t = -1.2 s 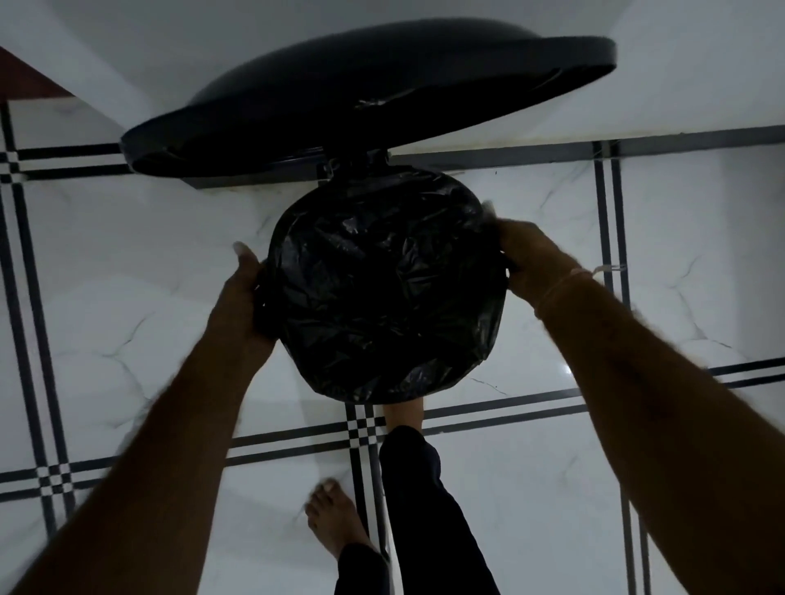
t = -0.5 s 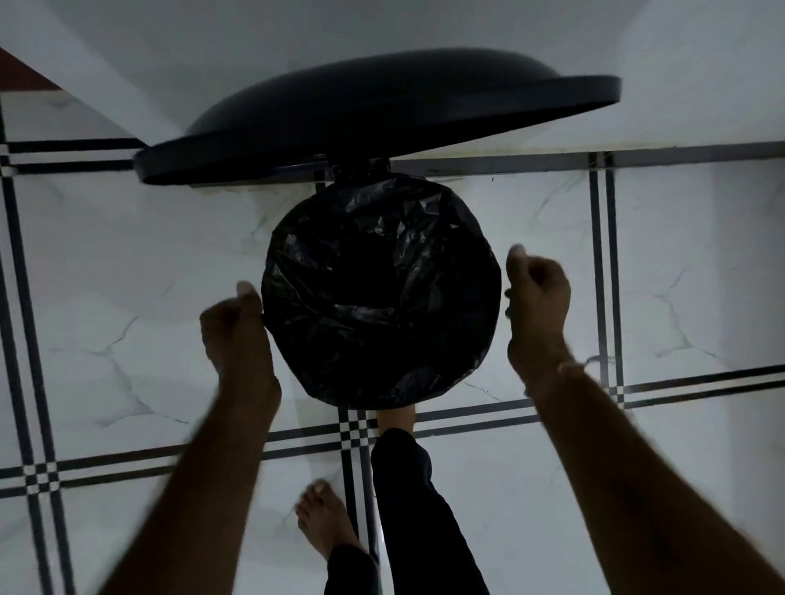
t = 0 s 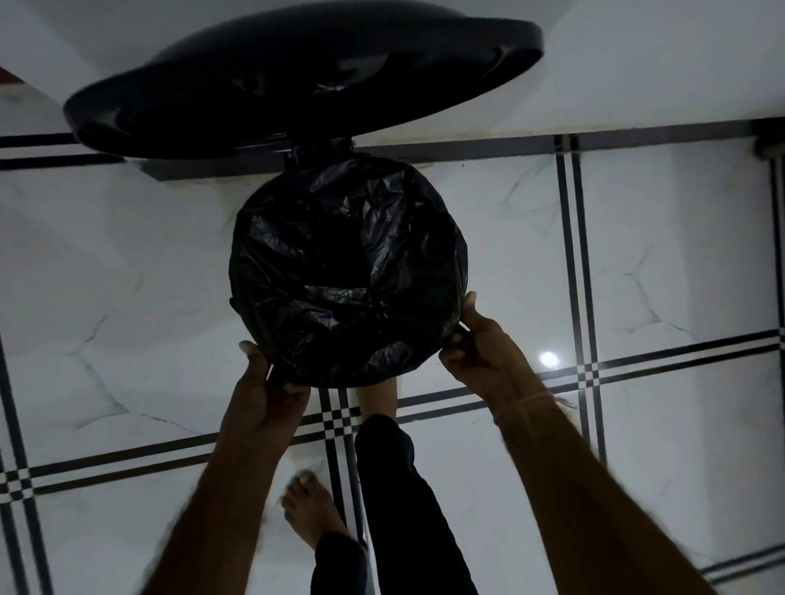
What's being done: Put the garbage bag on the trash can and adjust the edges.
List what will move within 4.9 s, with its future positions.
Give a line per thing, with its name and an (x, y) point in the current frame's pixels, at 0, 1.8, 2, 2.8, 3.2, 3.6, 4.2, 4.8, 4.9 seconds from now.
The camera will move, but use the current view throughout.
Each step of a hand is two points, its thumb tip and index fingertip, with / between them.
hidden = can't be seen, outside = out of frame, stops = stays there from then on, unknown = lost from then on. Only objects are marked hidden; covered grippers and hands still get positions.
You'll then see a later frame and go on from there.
left hand: (252, 335)/(275, 339) (253, 330)/(276, 317) (254, 327)/(271, 321) (270, 173)/(279, 184) (270, 227)/(278, 235) (256, 218)/(279, 239) (242, 202)/(267, 213) (224, 255)/(229, 260) (224, 284)/(224, 291)
right hand: (464, 292)/(449, 308) (391, 260)/(390, 263) (358, 295)/(361, 284) (419, 150)/(413, 179) (433, 180)/(428, 214) (439, 202)/(434, 212) (441, 189)/(437, 213) (462, 227)/(456, 244) (466, 250)/(471, 259)

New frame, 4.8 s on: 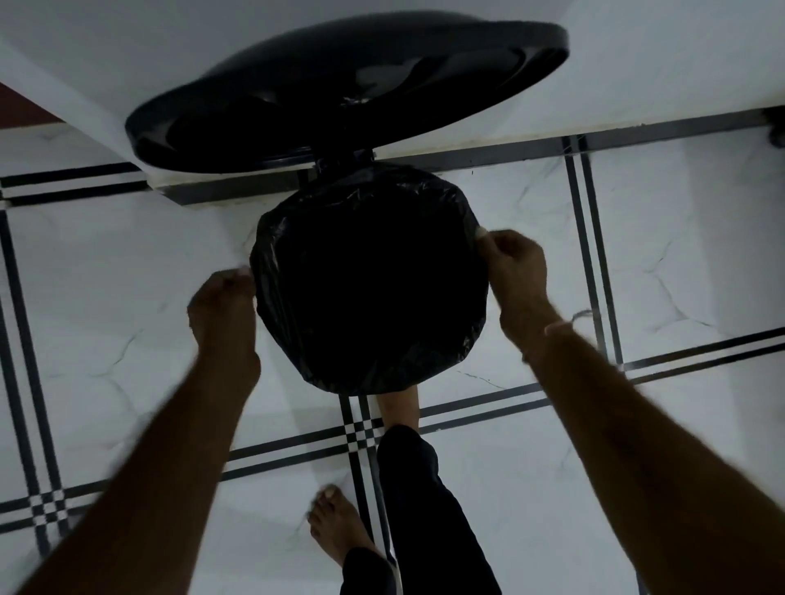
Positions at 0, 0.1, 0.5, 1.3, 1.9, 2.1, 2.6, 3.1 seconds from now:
black trash can lid: (348, 90) (348, 90) (348, 90) (348, 90) (348, 90) (348, 90) (348, 90) (363, 166)
left hand: (246, 270)/(251, 275) (247, 298)/(247, 305) (261, 321)/(290, 313) (340, 373)/(350, 356) (259, 331)/(310, 329) (280, 318)/(300, 321) (259, 323)/(275, 336) (176, 188)/(177, 167)
right hand: (477, 230)/(471, 248) (482, 252)/(487, 261) (488, 260)/(460, 274) (469, 339)/(424, 340) (505, 287)/(464, 295) (480, 259)/(454, 273) (492, 232)/(492, 246) (521, 95)/(498, 133)

